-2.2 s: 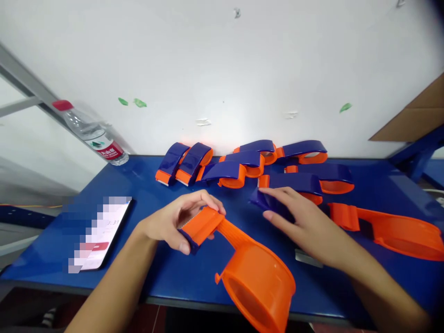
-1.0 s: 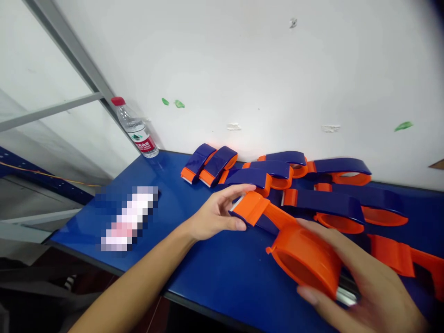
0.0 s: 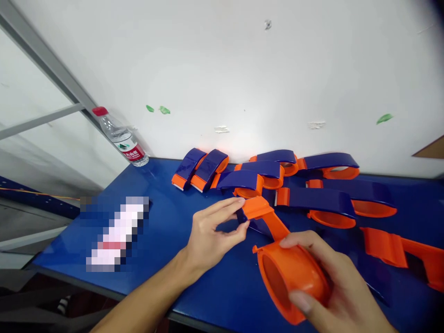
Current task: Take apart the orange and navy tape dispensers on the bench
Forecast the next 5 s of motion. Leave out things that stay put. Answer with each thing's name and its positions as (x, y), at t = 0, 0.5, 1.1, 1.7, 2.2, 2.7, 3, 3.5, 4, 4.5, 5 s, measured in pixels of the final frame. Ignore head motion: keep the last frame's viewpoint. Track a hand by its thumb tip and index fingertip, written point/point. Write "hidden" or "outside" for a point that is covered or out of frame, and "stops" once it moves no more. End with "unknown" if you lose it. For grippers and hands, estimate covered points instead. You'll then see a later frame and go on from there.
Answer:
orange tape dispenser body: (284, 259) (291, 295) (290, 296) (290, 298) (298, 303) (331, 294) (352, 300) (354, 313) (352, 304) (330, 303) (314, 307)
small navy side cap: (242, 216) (258, 242) (258, 241) (258, 241) (258, 242) (240, 218) (241, 229) (248, 226) hidden hidden hidden
black roller: hidden hidden hidden hidden hidden hidden hidden hidden (286, 227) (272, 238) (260, 241)
left hand: (247, 223)/(250, 203) (266, 262)/(273, 234) (265, 260)/(272, 229) (262, 259)/(271, 229) (262, 263)/(270, 233) (253, 232)/(252, 217) (251, 238)/(253, 227) (265, 251)/(270, 240) (269, 245)/(273, 233) (276, 245)/(277, 216) (284, 272)/(287, 224)
right hand: (288, 276)/(286, 247) (277, 254)/(264, 229) (277, 255)/(268, 231) (277, 255)/(268, 230) (280, 258)/(272, 229) (303, 238)/(297, 213) (317, 238)/(305, 213) (311, 250)/(296, 223) (310, 244)/(296, 220) (298, 255)/(282, 228) (293, 273)/(274, 242)

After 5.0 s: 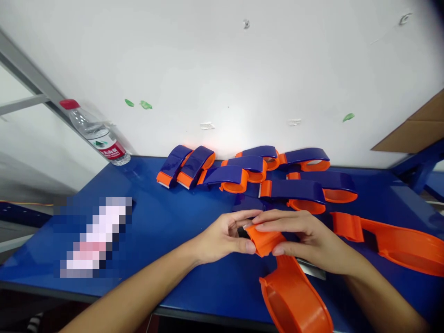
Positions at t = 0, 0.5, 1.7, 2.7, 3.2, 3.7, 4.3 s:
orange tape dispenser body: (288, 282) (308, 269) (310, 275) (275, 279) (278, 229) (278, 234) (263, 235)
metal cutter blade: (248, 223) (267, 209) (261, 217) (238, 225) (231, 210) (231, 221) (234, 224)
left hand: (263, 256)/(268, 214) (252, 232)/(255, 221) (242, 241)/(250, 232) (246, 265)/(256, 214) (241, 241)/(239, 198) (237, 208)/(236, 232) (238, 211)/(233, 236)
right hand: (271, 255)/(254, 229) (287, 232)/(275, 211) (283, 238)/(268, 219) (279, 260)/(261, 225) (283, 240)/(275, 208) (280, 242)/(270, 213) (259, 238)/(259, 214)

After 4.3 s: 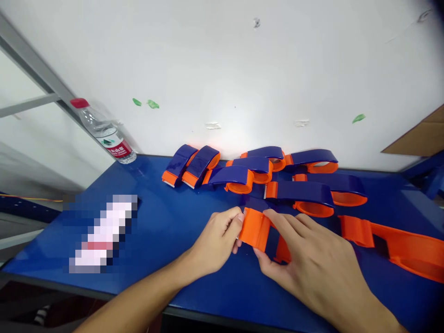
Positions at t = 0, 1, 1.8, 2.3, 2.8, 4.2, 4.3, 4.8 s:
orange tape dispenser body: (271, 237) (275, 228) (279, 218) (279, 216) (307, 202) (260, 287) (256, 293) (251, 265)
metal cutter blade: (241, 225) (247, 230) (249, 228) (248, 229) (254, 236) (252, 246) (247, 245) (247, 245)
left hand: (245, 212)/(240, 236) (245, 214)/(240, 238) (245, 214)/(239, 238) (245, 216)/(239, 240) (249, 226)/(240, 245) (252, 236)/(244, 240) (252, 236)/(244, 239) (234, 213)/(232, 218)
right hand: (266, 239)/(266, 215) (269, 229)/(270, 206) (267, 222)/(274, 200) (267, 221)/(276, 200) (291, 205)/(305, 185) (249, 322)/(249, 261) (245, 331)/(243, 268) (248, 279)/(241, 245)

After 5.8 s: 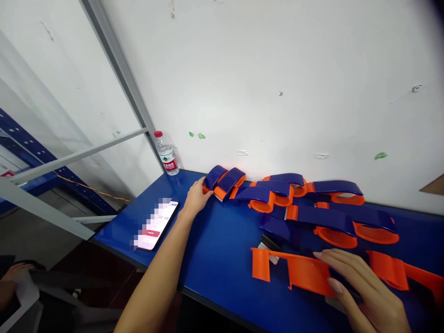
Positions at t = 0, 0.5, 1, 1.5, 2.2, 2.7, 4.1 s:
orange tape dispenser body: (214, 179) (226, 170) (309, 246) (310, 245) (282, 220) stops
navy curved cover: (216, 175) (224, 163) (326, 250) (327, 245) (289, 220) (286, 220) (287, 215)
left hand: (211, 191)/(206, 177) (221, 189)/(212, 168) (287, 256)/(299, 215) (287, 250)/(292, 211) (280, 231)/(273, 201) (280, 227)/(270, 202) (281, 224)/(273, 202)
right hand: (331, 282)/(318, 262) (375, 265)/(362, 250) (328, 272)/(321, 222) (326, 255)/(321, 221) (301, 229)/(281, 211) (290, 226)/(281, 213) (298, 220)/(284, 209)

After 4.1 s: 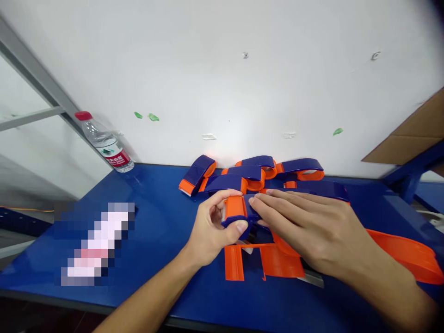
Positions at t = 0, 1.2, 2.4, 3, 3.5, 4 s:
orange tape dispenser body: (255, 217) (254, 216) (260, 237) (214, 242) (220, 224) (215, 207)
navy curved cover: (258, 209) (258, 207) (254, 204) (202, 224) (200, 223) (198, 221)
left hand: (251, 225)/(242, 197) (254, 226)/(249, 200) (230, 234)/(236, 197) (143, 233)/(188, 195) (160, 221)/(195, 188) (157, 208)/(188, 180)
right hand: (271, 219)/(254, 205) (272, 220)/(255, 210) (261, 213)/(241, 195) (207, 219)/(202, 211) unknown

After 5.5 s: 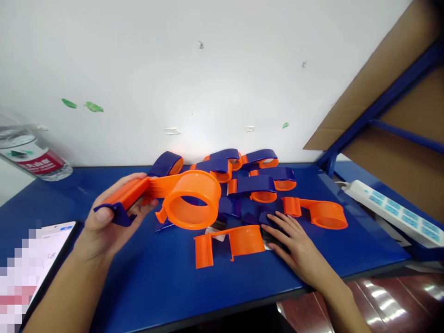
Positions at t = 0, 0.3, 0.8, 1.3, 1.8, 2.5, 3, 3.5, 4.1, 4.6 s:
orange tape dispenser body: (175, 197) (173, 197) (174, 197) (173, 196) (187, 201) (184, 202) (183, 200) (183, 201) (182, 199) (181, 197)
orange tape dispenser body: (318, 212) (318, 212) (331, 204) (328, 193) (331, 185) (328, 181) (329, 178) (322, 171) (316, 169) (319, 171)
navy curved cover: (271, 216) (280, 211) (301, 207) (307, 210) (310, 196) (313, 194) (309, 191) (306, 184) stops
black roller: (269, 236) (282, 229) (303, 221) (305, 221) (308, 205) (306, 200) (308, 198) (303, 191) stops
metal cutter blade: (268, 245) (280, 240) (301, 230) (307, 232) (309, 232) (305, 230) (307, 206) (306, 199) stops
left hand: (110, 204)/(142, 177) (115, 201)/(142, 177) (118, 198)/(139, 179) (109, 204)/(140, 178) (123, 213)/(151, 180) (127, 214)/(153, 180) (132, 205)/(150, 179) (130, 207)/(150, 179) (125, 207)/(149, 178) (123, 208)/(149, 178)
right hand: (270, 242)/(260, 226) (283, 236)/(272, 222) (305, 227)/(295, 214) (306, 221)/(306, 198) (309, 206)/(307, 185) (310, 238)/(301, 223) (311, 206)/(318, 185) (308, 196)/(313, 174) (306, 193)/(311, 169) (221, 274)/(198, 230)

